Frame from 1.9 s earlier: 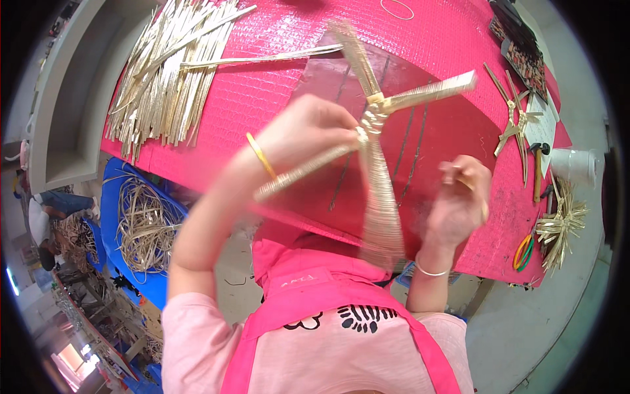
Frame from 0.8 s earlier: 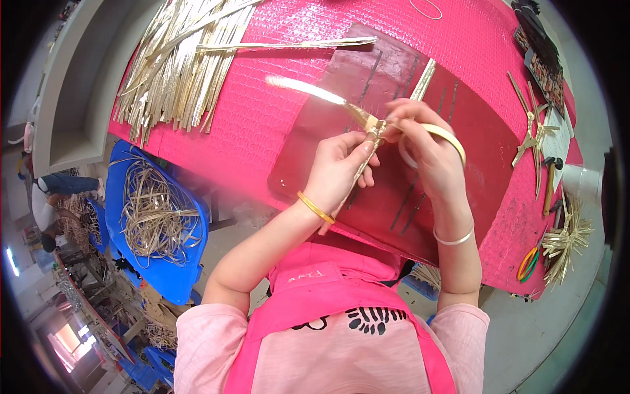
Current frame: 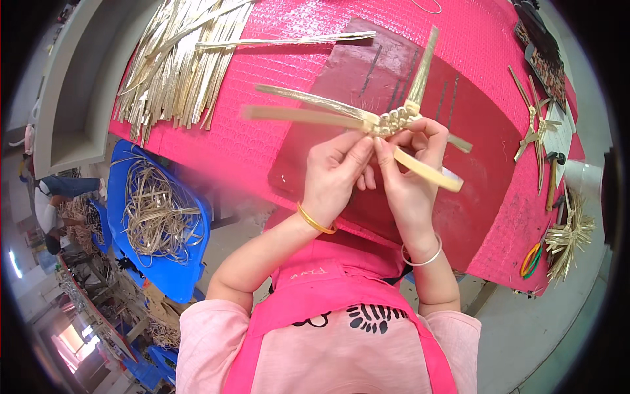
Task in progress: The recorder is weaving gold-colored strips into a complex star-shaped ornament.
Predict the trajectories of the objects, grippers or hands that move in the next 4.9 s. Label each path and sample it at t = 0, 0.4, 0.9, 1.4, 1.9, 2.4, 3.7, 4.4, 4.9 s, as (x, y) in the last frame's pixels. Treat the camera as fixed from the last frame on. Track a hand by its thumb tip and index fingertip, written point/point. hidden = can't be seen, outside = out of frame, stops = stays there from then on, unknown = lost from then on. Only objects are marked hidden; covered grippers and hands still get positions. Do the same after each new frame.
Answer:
woven gold strip ornament: (393, 120) (416, 138) (393, 118) (410, 124) (371, 95) (553, 145) (545, 137) stops
roll of yellow tape: (428, 169) (428, 167) (439, 179) (450, 179) (460, 153) (468, 150) (468, 150) (468, 150) hidden
gold strips for a braided ornament: (285, 40) (285, 40) (285, 40) (285, 40) (285, 40) (290, 39) (344, 56) (339, 54) (410, 70)
left hand: (367, 141)/(379, 144) (387, 146)/(397, 131) (384, 145)/(393, 137) (374, 145)/(381, 134) (358, 134)/(364, 122) (327, 53)/(341, 34) (351, 54)/(356, 57) (329, 42)/(340, 41) (397, 70)/(393, 69)
right hand: (381, 141)/(407, 125) (403, 143)/(394, 139) (400, 153)/(403, 146) (388, 151)/(400, 153) (427, 171)/(421, 156) (552, 154)/(546, 147) (404, 108)/(398, 109) (423, 110)/(428, 112) (427, 85)/(418, 76)

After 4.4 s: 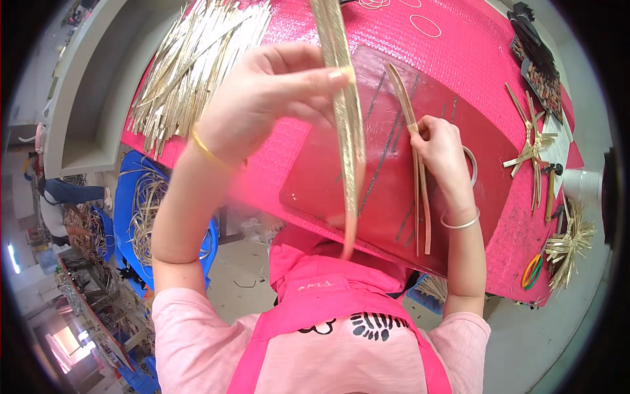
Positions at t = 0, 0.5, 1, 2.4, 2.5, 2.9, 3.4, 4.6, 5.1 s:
gold strips for a braided ornament: (345, 84) (406, 100) (412, 115) (397, 98) (404, 99) (404, 112) (397, 129) (391, 131) (404, 111)
left hand: (337, 75)/(346, 72) (395, 98)/(391, 97) (403, 117)/(398, 107) (382, 106)/(360, 108) (397, 97)/(383, 123) (390, 133)/(385, 129) (372, 141)/(375, 134) (375, 150)/(377, 145) (389, 118)/(384, 115)
right hand: (421, 131)/(426, 132) (422, 110)/(414, 101) (415, 125)/(413, 113) (406, 114)/(410, 102) (405, 117)/(408, 108) (407, 127)/(401, 118) (398, 147)/(392, 138) (387, 146)/(387, 142) (399, 128)/(396, 114)

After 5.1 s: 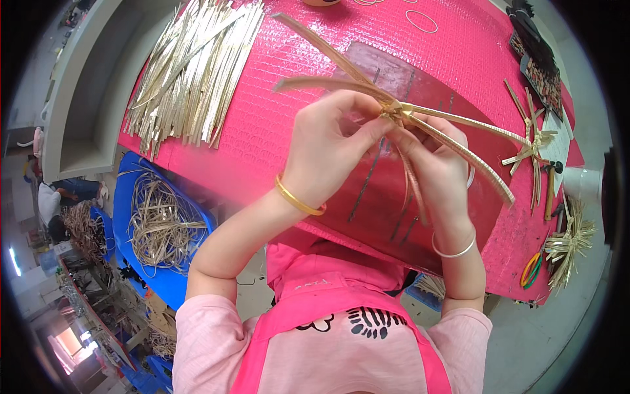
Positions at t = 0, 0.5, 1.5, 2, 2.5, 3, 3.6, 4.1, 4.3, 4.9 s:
gold strips for a braided ornament: (397, 111) (393, 126) (383, 122) (399, 110) (398, 126) (395, 121) (391, 123) (393, 117) (388, 119) (396, 112)
left hand: (385, 117)/(381, 114) (374, 131)/(371, 121) (371, 145)/(370, 139) (389, 114)/(387, 112) (387, 145)/(387, 143) (381, 139)/(378, 131) (385, 138)/(383, 142) (381, 124)/(374, 128) (375, 125)/(373, 126) (382, 141)/(381, 131)
right hand: (396, 127)/(393, 112) (392, 140)/(397, 139) (390, 141)/(387, 138) (397, 128)/(395, 123) (403, 125)/(406, 117) (405, 136)/(399, 136) (387, 142)/(388, 131) (394, 135)/(390, 129) (390, 129)/(388, 113) (405, 139)/(398, 132)

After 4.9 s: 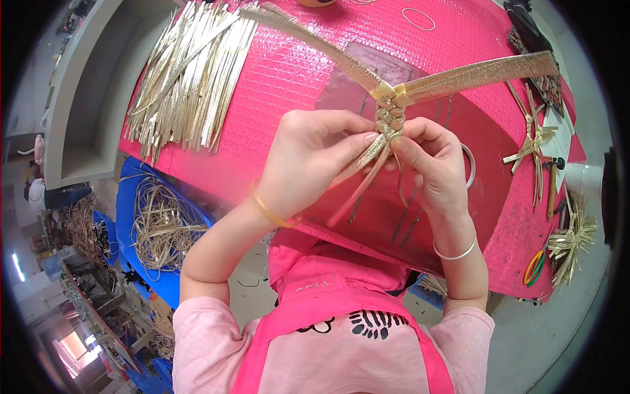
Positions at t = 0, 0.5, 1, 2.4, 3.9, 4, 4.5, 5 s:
roll of yellow tape: (467, 165) hidden hidden (453, 161) (439, 186) (441, 186) (437, 196) (428, 192)
gold strips for a braided ornament: (391, 113) (396, 100) (395, 123) (386, 131) (391, 135) (398, 140) (414, 143) (416, 166)
left hand: (378, 143)/(377, 134) (384, 106)/(384, 122) (391, 143)/(389, 144) (371, 154)/(377, 153) (376, 159)/(385, 150) (378, 163)/(388, 151) (394, 163)/(396, 133) (386, 167)/(393, 168)
right hand: (401, 141)/(393, 134) (403, 125)/(410, 119) (411, 140)/(402, 134) (433, 166)/(448, 166) (389, 162)/(391, 167) (390, 161)/(393, 165) (400, 170)/(393, 160) (390, 181)/(397, 159)

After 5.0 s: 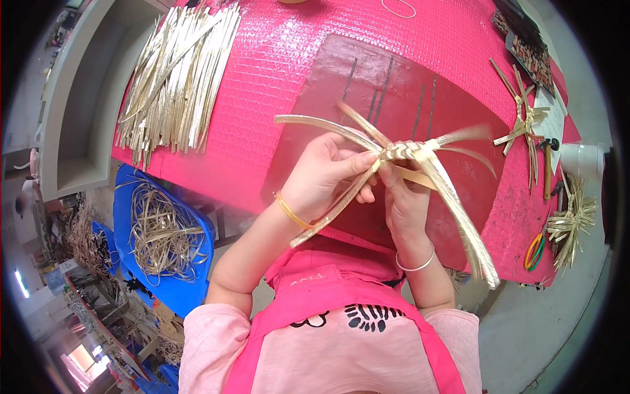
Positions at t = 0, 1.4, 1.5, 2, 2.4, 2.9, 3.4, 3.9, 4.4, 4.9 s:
roll of yellow tape: (415, 178) (465, 239) (448, 213) (437, 140) (446, 205) (434, 200) (434, 209) (434, 200) (433, 193) (441, 199)
gold strips for a braided ornament: (402, 152) (371, 131) (376, 131) (399, 145) (399, 149) (399, 155) (421, 160) (391, 172) (401, 137) (406, 146)
left hand: (370, 154)/(378, 156) (345, 141)/(323, 146) (368, 158)/(354, 158) (384, 163)/(395, 167) (380, 163)/(387, 162) (381, 171)/(387, 164) (389, 159)/(401, 161) (391, 169)/(395, 162) (390, 158)/(389, 150) (386, 166)/(392, 149)
right hand: (376, 169)/(382, 147) (446, 209)/(431, 202) (417, 176)/(410, 171) (378, 141)/(391, 132) (409, 180)/(396, 166) (391, 170)/(406, 144) (407, 177)/(405, 173) (398, 175)/(401, 173) (400, 166)/(401, 167) (393, 165)/(397, 170)

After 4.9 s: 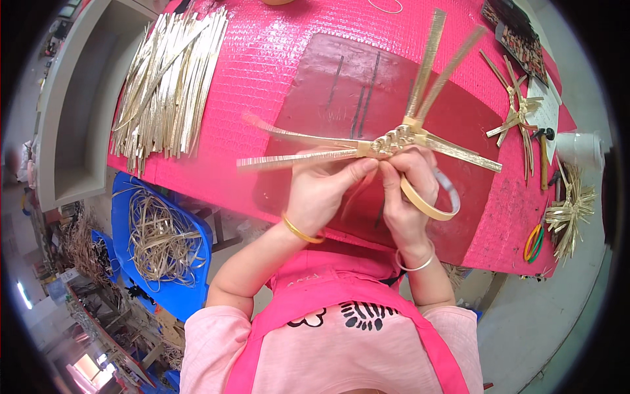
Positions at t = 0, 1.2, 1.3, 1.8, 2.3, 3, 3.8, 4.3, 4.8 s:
roll of yellow tape: (431, 193) (431, 168) stops
gold strips for a braided ornament: (394, 141) (515, 115) stops
taped bundle of gold strips: hidden hidden hidden (281, 89) (331, 127) (348, 122) (358, 115) (363, 114) (363, 104)
taped bundle of gold strips: hidden hidden hidden hidden (190, 57) (290, 101) (333, 116) (342, 116) (346, 107)
left hand: (374, 162)/(379, 144) (270, 74)/(268, 69) (228, 59)/(222, 57) (265, 91)/(272, 87) (207, 52)/(201, 56) (292, 102)/(296, 91) (332, 117)/(332, 114) (336, 132)/(337, 120) (331, 118)/(332, 106)
right hand: (381, 161)/(385, 166) (545, 124)/(546, 124) (549, 112)/(548, 106) (316, 106)/(310, 110) (328, 124)/(330, 136) (348, 123)/(346, 120) (359, 127)/(355, 115) (367, 122)/(359, 112) (365, 116)/(357, 105)

